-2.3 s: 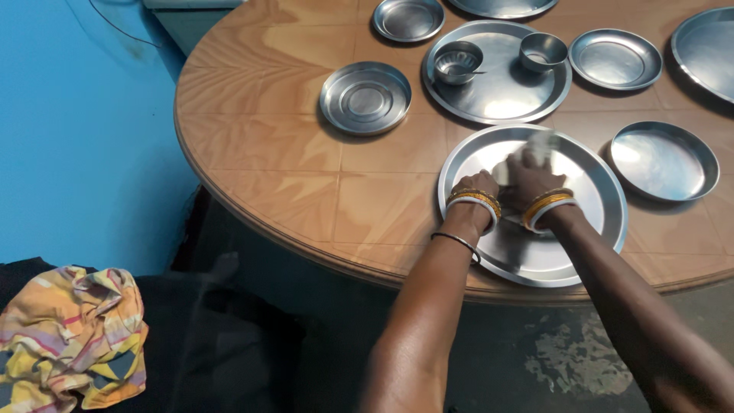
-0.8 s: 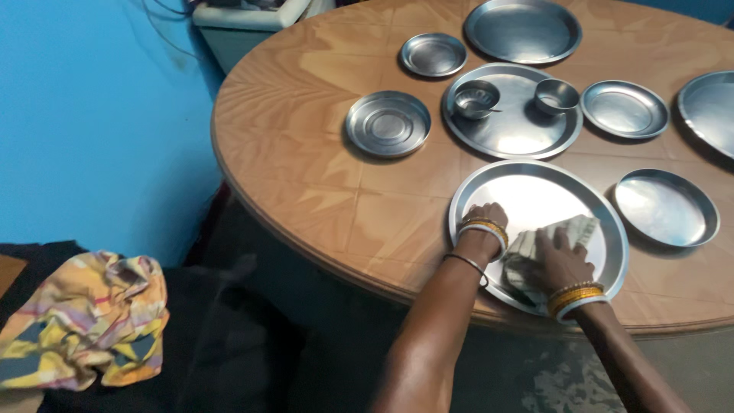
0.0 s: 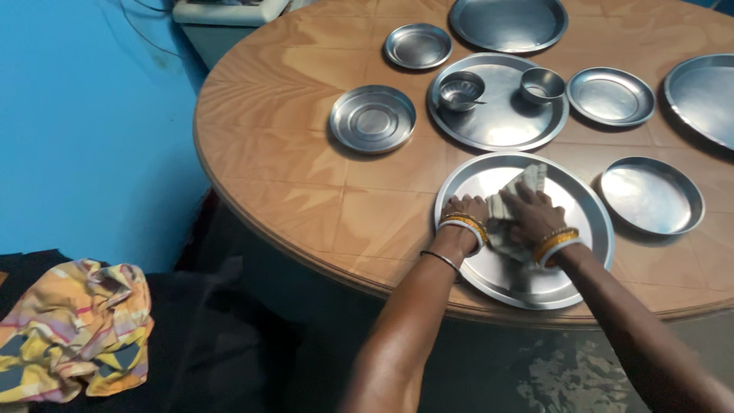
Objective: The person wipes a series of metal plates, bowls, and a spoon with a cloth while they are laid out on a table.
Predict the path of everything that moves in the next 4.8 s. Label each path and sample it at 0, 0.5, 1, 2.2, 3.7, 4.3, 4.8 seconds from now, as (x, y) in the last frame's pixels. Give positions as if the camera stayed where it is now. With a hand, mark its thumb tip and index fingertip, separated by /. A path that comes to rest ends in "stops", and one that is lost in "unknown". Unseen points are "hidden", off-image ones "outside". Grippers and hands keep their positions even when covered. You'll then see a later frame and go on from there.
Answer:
striped off-white cloth: (514, 209) (512, 253) (543, 266) (534, 262) (413, 128) (381, 107) (378, 111)
left hand: (477, 215)/(472, 203) (476, 220)/(475, 218) (477, 228)/(475, 209) (483, 219)/(482, 198) (374, 141)/(367, 117) (360, 129)/(346, 101) (337, 105)/(337, 112)
right hand: (510, 231)/(503, 192) (501, 272)/(497, 232) (530, 269)/(547, 239) (541, 248)/(535, 215) (417, 122)/(406, 90) (383, 111)/(373, 82) (382, 130)/(373, 106)

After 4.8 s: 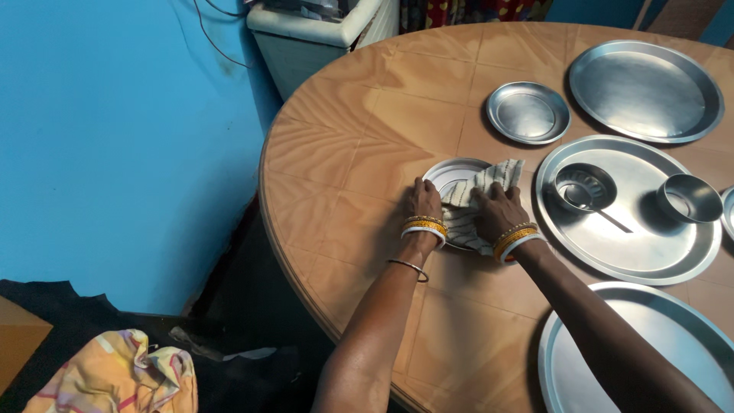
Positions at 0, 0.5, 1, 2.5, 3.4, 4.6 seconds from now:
striped off-white cloth: (477, 200) (468, 185) (458, 184) (462, 217) (485, 210) (476, 203)
left hand: (427, 183)/(423, 185) (424, 187)/(421, 184) (428, 196)/(428, 197) (437, 196)/(438, 194) (437, 197)/(439, 196) (435, 203)/(434, 201)
right hand: (478, 223)/(471, 192) (476, 199)/(454, 175) (457, 205)/(445, 194) (457, 228)/(448, 211) (476, 222)/(476, 210) (482, 223)/(471, 200)

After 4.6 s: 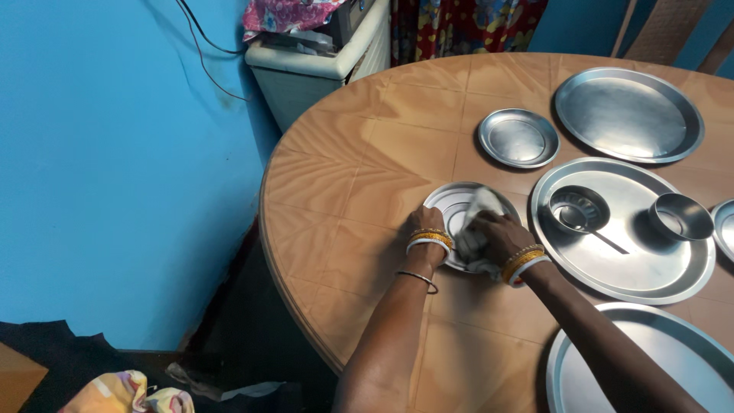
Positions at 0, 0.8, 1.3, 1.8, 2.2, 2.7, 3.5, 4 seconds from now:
striped off-white cloth: (477, 229) (462, 220) (478, 239) (490, 233) (499, 235) (494, 244) (513, 252) (532, 258)
left hand: (436, 229)/(434, 227) (439, 227)/(441, 226) (439, 222)/(439, 225) (440, 227)/(439, 225) (468, 229)/(463, 215) (464, 244)/(458, 234) (467, 249)/(462, 232) (495, 237)/(470, 218)
right hand: (484, 249)/(471, 226) (449, 248)/(441, 240) (462, 256)/(458, 245) (487, 235)/(478, 212) (517, 229)/(515, 199) (500, 247)/(487, 217) (528, 239)/(522, 213) (540, 254)/(528, 223)

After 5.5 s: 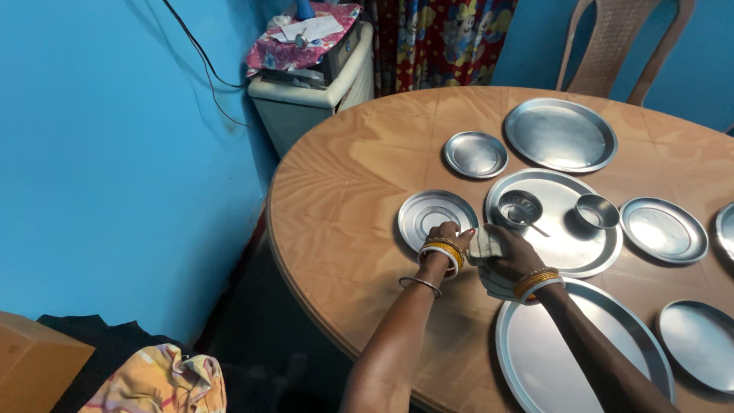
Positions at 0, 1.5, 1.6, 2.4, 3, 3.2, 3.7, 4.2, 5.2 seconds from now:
striped off-white cloth: (491, 259) (461, 331) (457, 334) (509, 310) (586, 349) (603, 371) (605, 405) (582, 404) (619, 403)
left hand: (474, 231)/(457, 230) (484, 242)/(458, 244) (483, 242)/(458, 245) (496, 252)/(469, 251) (556, 296)/(522, 281) (577, 322)/(540, 299) (583, 357)/(544, 331) (586, 369)/(543, 340) (574, 379)/(535, 354)
right hand: (488, 263)/(489, 224) (456, 323)/(456, 290) (449, 323)/(449, 292) (515, 316)/(517, 281) (597, 362)/(602, 323) (614, 384)/(621, 346) outside/(607, 396) outside/(570, 392) outside/(614, 389)

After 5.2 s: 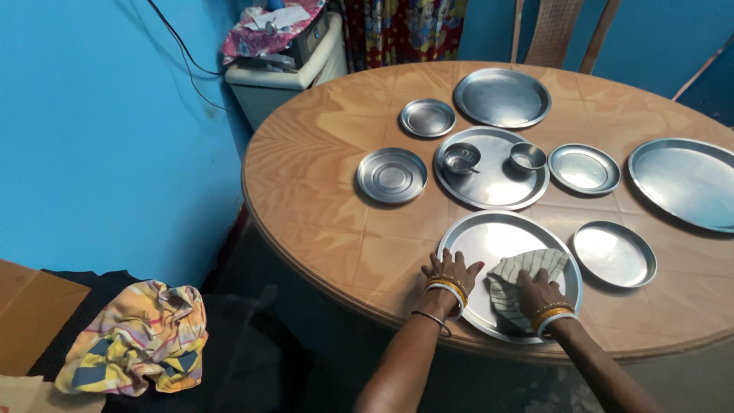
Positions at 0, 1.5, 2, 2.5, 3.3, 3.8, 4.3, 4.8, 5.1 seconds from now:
striped off-white cloth: (521, 282) (524, 273) (495, 279) (516, 282) (524, 275) (517, 282) (507, 266) stops
left hand: (482, 264)/(458, 255) (481, 256)/(458, 255) (481, 258)/(458, 260) (501, 252)/(482, 252) (514, 252)/(495, 240) (512, 264)/(491, 249) (508, 259)/(493, 239) (492, 248)/(499, 231) (494, 248)/(498, 232)
right hand: (523, 297)/(518, 274) (521, 287)/(523, 266) (498, 293)/(491, 259) (522, 279)/(527, 258) (530, 293)/(538, 244) (523, 297)/(521, 250) (510, 276)/(505, 235) (531, 255)/(534, 242) (577, 266)/(578, 263)

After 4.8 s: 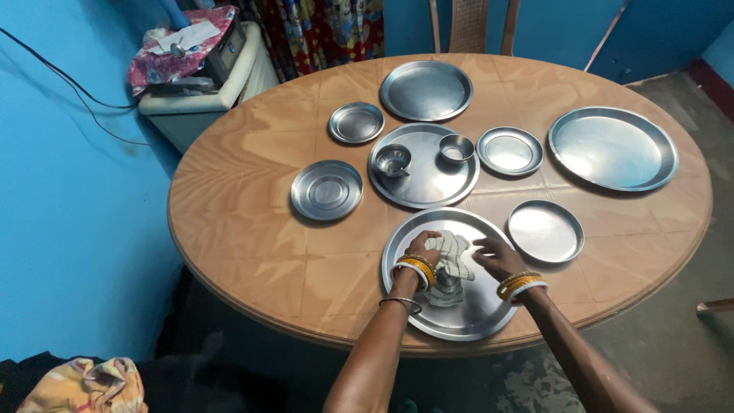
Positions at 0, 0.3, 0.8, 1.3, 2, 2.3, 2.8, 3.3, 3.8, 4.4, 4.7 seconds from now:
striped off-white cloth: (447, 266) (448, 268) (448, 268) (449, 269) (455, 260) (459, 261) (462, 261) (462, 260) (483, 246) stops
left hand: (432, 258)/(438, 237) (435, 257)/(437, 238) (435, 258)/(438, 240) (437, 259)/(437, 240) (442, 249)/(427, 228) (449, 252)/(441, 238) (461, 244)/(424, 227) (446, 246)/(427, 236) (458, 250)/(439, 241) (475, 224)/(448, 219) (484, 228)/(453, 207)
right hand: (471, 257)/(473, 241) (517, 259)/(518, 255) (545, 269)/(541, 257) (541, 267)/(542, 258) (459, 273)/(456, 230) (463, 270)/(453, 235) (468, 264)/(470, 234) (472, 262)/(457, 234) (492, 245)/(492, 221) (484, 246)/(486, 224) (480, 244)/(485, 223)

